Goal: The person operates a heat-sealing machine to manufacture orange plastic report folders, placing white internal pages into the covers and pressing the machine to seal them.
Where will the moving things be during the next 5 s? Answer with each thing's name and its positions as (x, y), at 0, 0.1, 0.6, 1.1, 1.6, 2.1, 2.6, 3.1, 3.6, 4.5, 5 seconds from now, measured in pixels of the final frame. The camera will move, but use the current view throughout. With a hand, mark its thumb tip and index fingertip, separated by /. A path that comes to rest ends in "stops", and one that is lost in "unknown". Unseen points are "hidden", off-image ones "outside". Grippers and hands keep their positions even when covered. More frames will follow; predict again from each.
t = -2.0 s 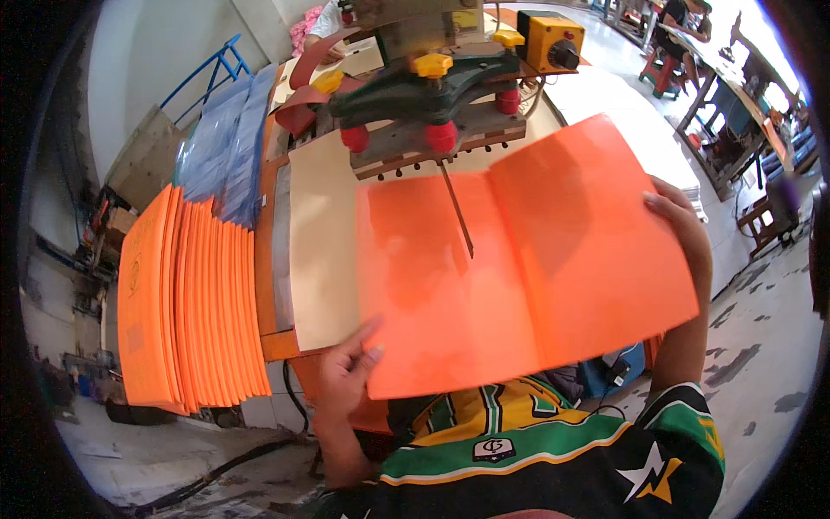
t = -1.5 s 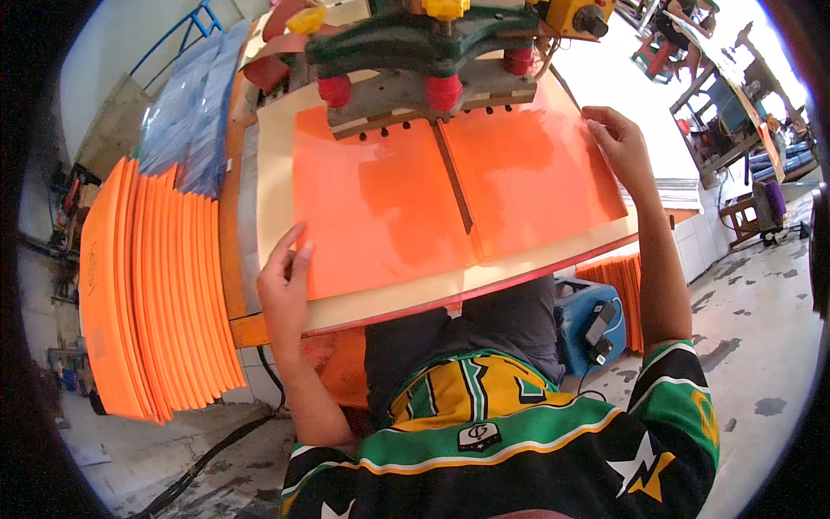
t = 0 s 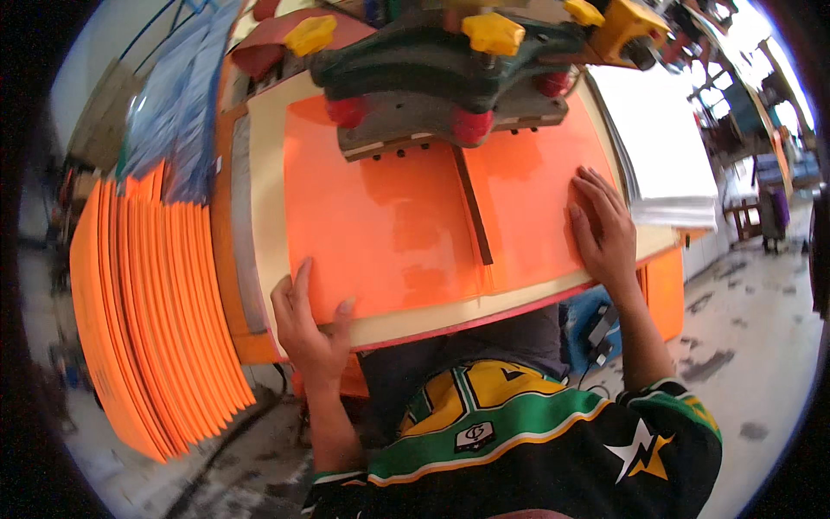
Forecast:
open orange plastic folder: (464, 175) (465, 170) (462, 180) (461, 168) (474, 176) (476, 167) (471, 172) (474, 172) (481, 208) (460, 175) (464, 161)
left hand: (352, 297)/(310, 262) (364, 302)/(311, 260) (366, 316)/(311, 267) (333, 297)/(293, 262) (331, 290)/(294, 258) (326, 285)/(294, 255) (320, 284)/(294, 256) (322, 281)/(295, 251) (352, 297)/(310, 260) (358, 299)/(310, 262) (364, 287)/(319, 246)
right hand: (577, 207)/(579, 182) (581, 206)/(584, 182) (579, 212)/(583, 190) (572, 204)/(573, 182) (584, 210)/(583, 189) (584, 205)/(584, 192) (584, 204)/(583, 192) (585, 201)/(584, 191) (614, 211)/(619, 197) (602, 187)/(604, 175) (608, 179)/(611, 169)

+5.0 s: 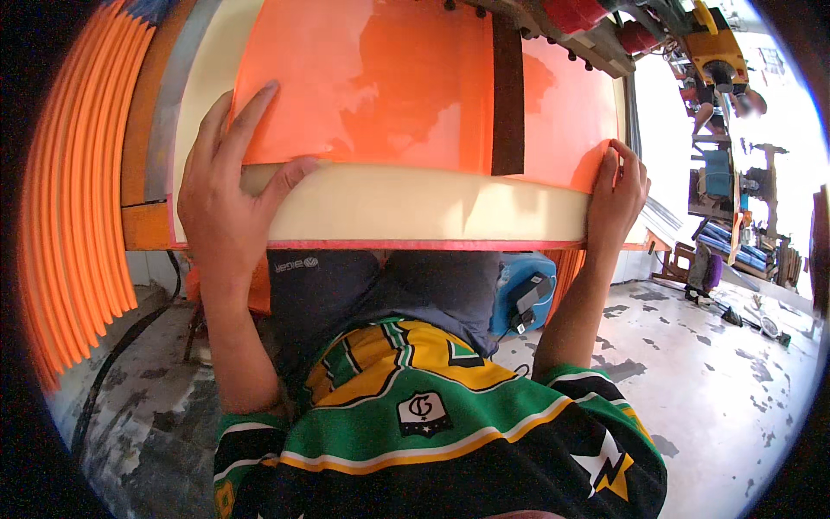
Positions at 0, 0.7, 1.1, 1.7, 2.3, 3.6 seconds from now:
open orange plastic folder: (493, 58) (491, 60) (486, 57) (472, 54) (487, 53) (483, 55)
left hand: (308, 162)/(271, 88) (310, 171)/(267, 92) (306, 164)/(264, 89) (293, 160)/(255, 90) (276, 158)/(249, 89) (313, 190)/(259, 108)
right hand: (611, 152)/(613, 146) (623, 165)/(625, 153) (558, 387)/(552, 400) (585, 179)/(604, 143) (552, 161)/(568, 121) (569, 172)/(577, 131)

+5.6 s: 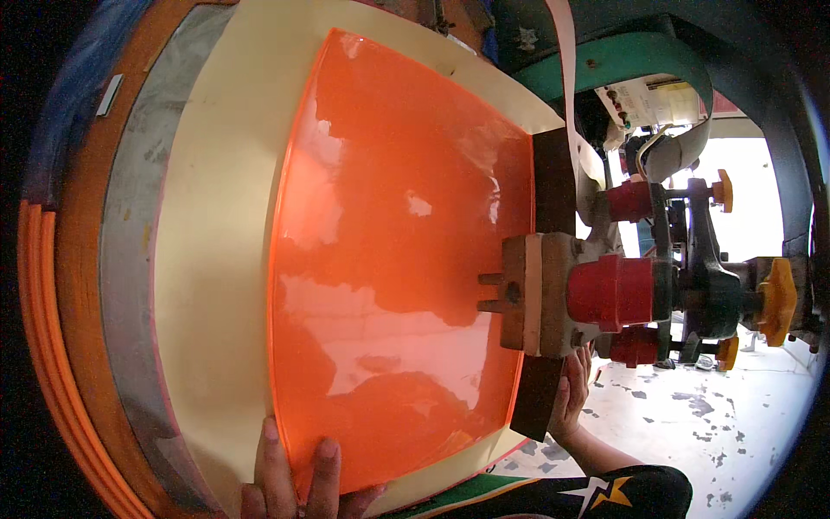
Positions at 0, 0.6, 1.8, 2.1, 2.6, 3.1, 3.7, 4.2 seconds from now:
open orange plastic folder: (499, 266) (497, 264) (497, 264) (488, 263) (523, 304) stops
left hand: (379, 488)/(322, 445) (380, 497)/(321, 452) (343, 471)/(382, 484) (378, 494)/(321, 449) (342, 453)/(287, 405) (308, 431)/(266, 396) (303, 433)/(263, 399) (304, 431)/(269, 402)
right hand: (562, 379)/(566, 348) (562, 378)/(564, 350) (562, 378)/(562, 352) (564, 376)/(566, 347) (556, 361)/(562, 328) (551, 360)/(560, 339) (542, 367)/(556, 334) (540, 363)/(557, 330)

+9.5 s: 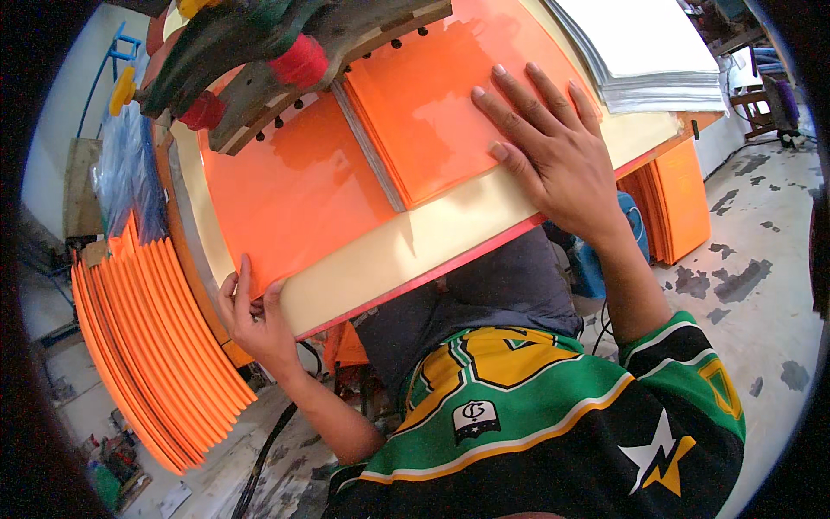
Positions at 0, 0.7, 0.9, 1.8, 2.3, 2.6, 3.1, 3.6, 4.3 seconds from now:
open orange plastic folder: (345, 93) (343, 92) (347, 94) (357, 100) (360, 97) (387, 90) (410, 85) (420, 84) (449, 83)
left hand: (275, 278)/(244, 257) (272, 277)/(243, 256) (275, 278)/(244, 258) (319, 286)/(258, 258) (319, 306)/(272, 268) (296, 299)/(255, 262) (313, 315)/(263, 269) (321, 317)/(262, 275) (323, 323)/(264, 282)
right hand: (499, 144)/(483, 93) (499, 142)/(483, 93) (497, 146)/(484, 95) (528, 143)/(515, 92) (568, 156)/(572, 107) (583, 160)/(585, 115) (601, 170)/(602, 150) (613, 176)/(609, 155) (665, 194)/(672, 155)

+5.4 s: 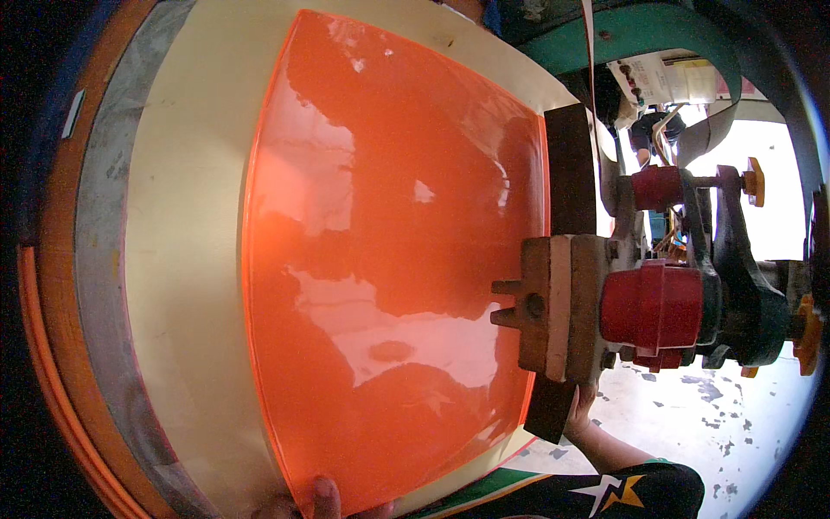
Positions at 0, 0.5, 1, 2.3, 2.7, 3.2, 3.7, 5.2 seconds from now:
open orange plastic folder: (512, 266) (505, 265) (497, 267) (493, 263) (471, 258) (533, 310) (546, 316) (550, 320)
left hand: (364, 508)/(325, 482) (365, 504)/(325, 486) (368, 508)/(328, 484) (367, 507)/(326, 490) (366, 501)/(325, 490) (359, 478)/(281, 441) (315, 448)/(268, 431) (313, 455)/(267, 440)
right hand: (565, 386)/(565, 365) (565, 382)/(562, 362) (564, 383)/(560, 370) (564, 382)/(571, 350) (569, 381)/(576, 341) (562, 365)/(573, 330) (563, 361)/(572, 337) (574, 362)/(571, 350)

